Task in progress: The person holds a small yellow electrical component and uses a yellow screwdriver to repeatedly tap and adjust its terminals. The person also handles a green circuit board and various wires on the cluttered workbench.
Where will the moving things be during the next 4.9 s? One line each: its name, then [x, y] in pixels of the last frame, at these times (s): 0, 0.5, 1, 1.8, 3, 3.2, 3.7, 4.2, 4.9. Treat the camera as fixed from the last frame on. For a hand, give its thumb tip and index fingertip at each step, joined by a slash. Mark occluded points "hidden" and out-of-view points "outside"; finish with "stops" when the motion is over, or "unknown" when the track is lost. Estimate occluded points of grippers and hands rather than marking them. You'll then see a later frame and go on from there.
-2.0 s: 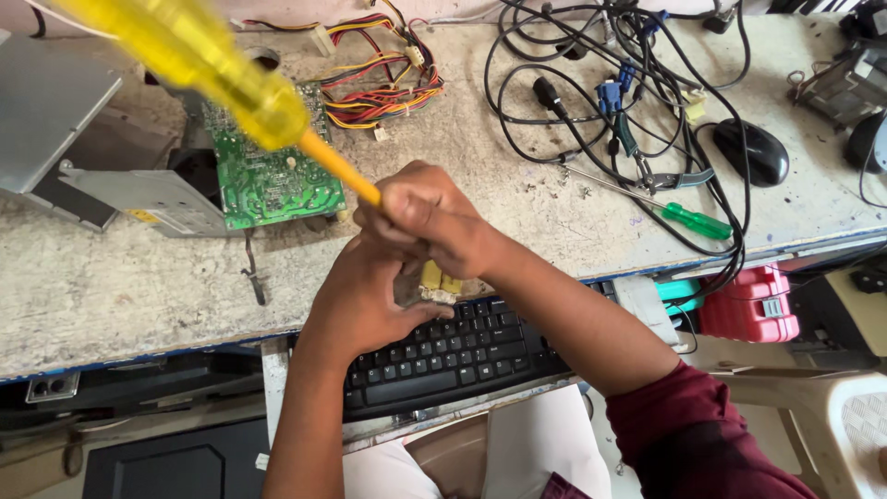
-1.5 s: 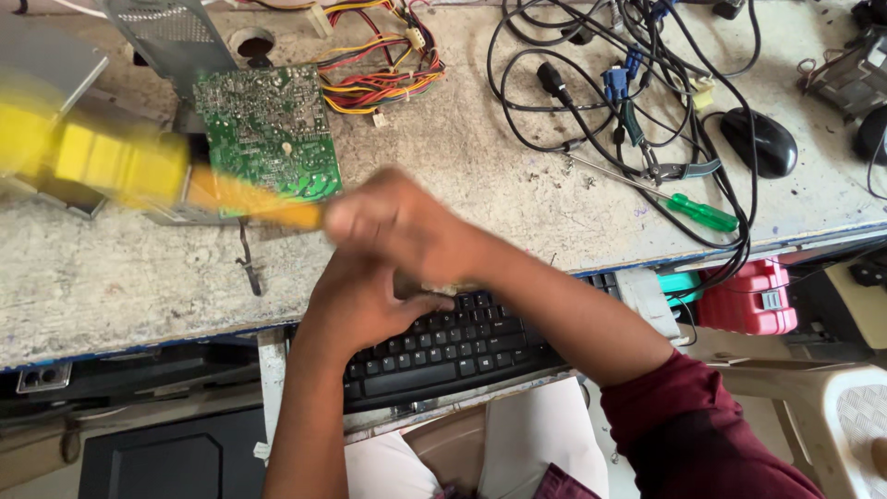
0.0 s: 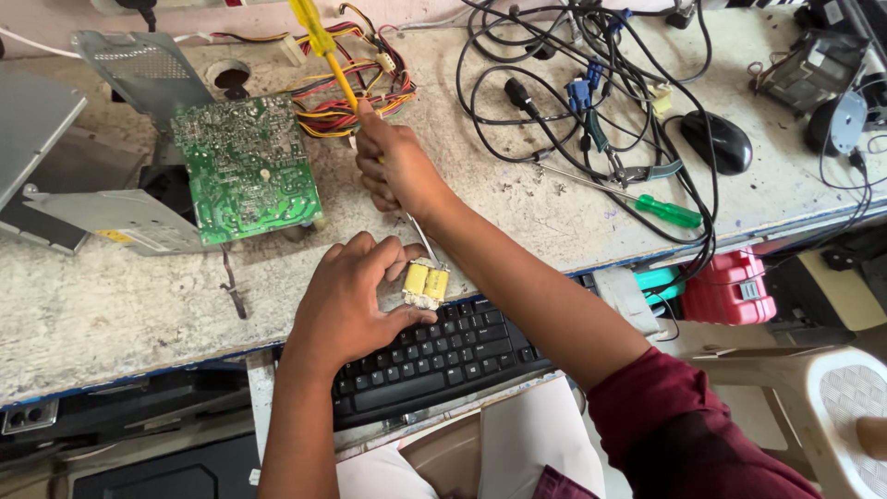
long yellow screwdriver: [355, 104] [362, 111] [420, 83] [591, 253] [580, 289] [581, 313] [566, 329] [566, 319] [531, 325]
small yellow transformer: [424, 284] [422, 281] [408, 265] [402, 266] [409, 255] [408, 254] [401, 258] [402, 261] [440, 291]
left hand: [432, 322]/[401, 272] [431, 319]/[402, 267] [411, 295]/[407, 235] [417, 293]/[416, 238] [443, 296]/[443, 282] [442, 295]/[439, 282] [409, 296]/[418, 243] [411, 295]/[419, 241] [444, 337]/[460, 280]
right hand: [367, 98]/[386, 154] [368, 115]/[387, 156] [427, 85]/[425, 126] [549, 246]/[533, 250] [695, 324]/[684, 286] [687, 362]/[663, 315] [684, 401]/[639, 341] [676, 382]/[637, 334] [618, 372]/[591, 347]

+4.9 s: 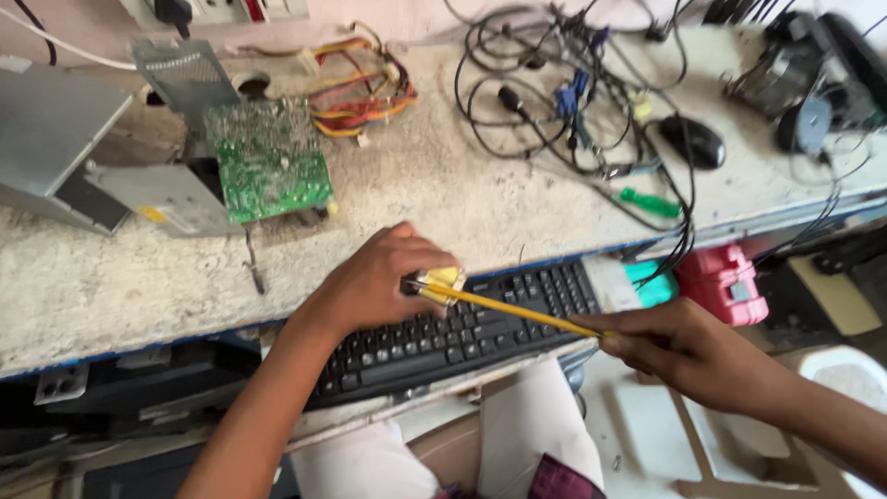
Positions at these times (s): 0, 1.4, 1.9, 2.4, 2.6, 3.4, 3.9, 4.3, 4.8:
long yellow screwdriver: [527, 313] [543, 256] [534, 264] [525, 250] [491, 216] [475, 194] stops
small yellow transformer: [441, 283] [437, 261] [437, 261] [437, 261] [437, 261] [435, 263] [434, 257] stops
right hand: [611, 357]/[585, 336] [601, 337]/[594, 299] [592, 342]/[586, 303] [577, 318]/[578, 284] [542, 266]/[548, 242] [458, 290]/[450, 268] [460, 269]/[449, 258] [453, 241]/[453, 239] [450, 278]/[439, 249]

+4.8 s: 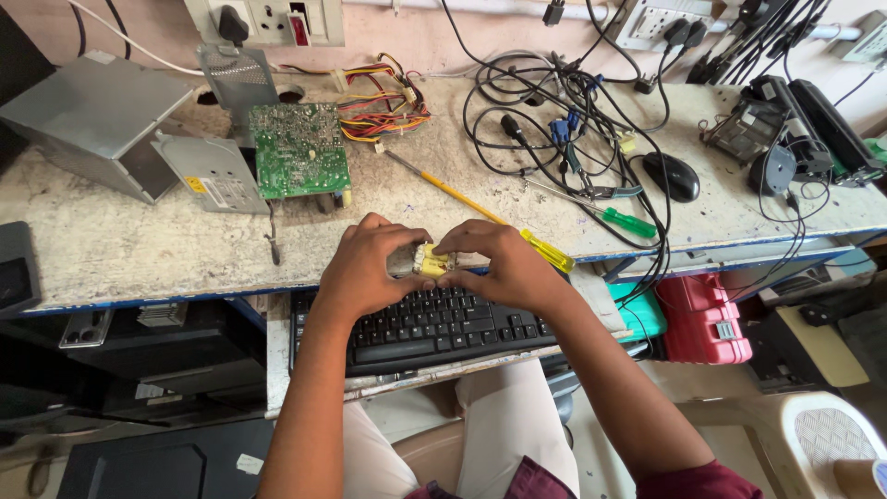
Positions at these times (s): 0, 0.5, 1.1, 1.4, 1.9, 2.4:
small yellow transformer: [434, 259] [429, 260] [395, 237] [394, 234] [388, 239] [385, 239]
left hand: [431, 293]/[426, 239] [428, 291]/[421, 239] [420, 260]/[406, 207] [411, 249]/[392, 201] [413, 253]/[391, 205] [416, 256]/[389, 205]
right hand: [446, 281]/[438, 253] [447, 263]/[441, 255] [414, 247]/[405, 224] [419, 216]/[409, 200] [442, 201]/[439, 192] [411, 225]/[399, 211]

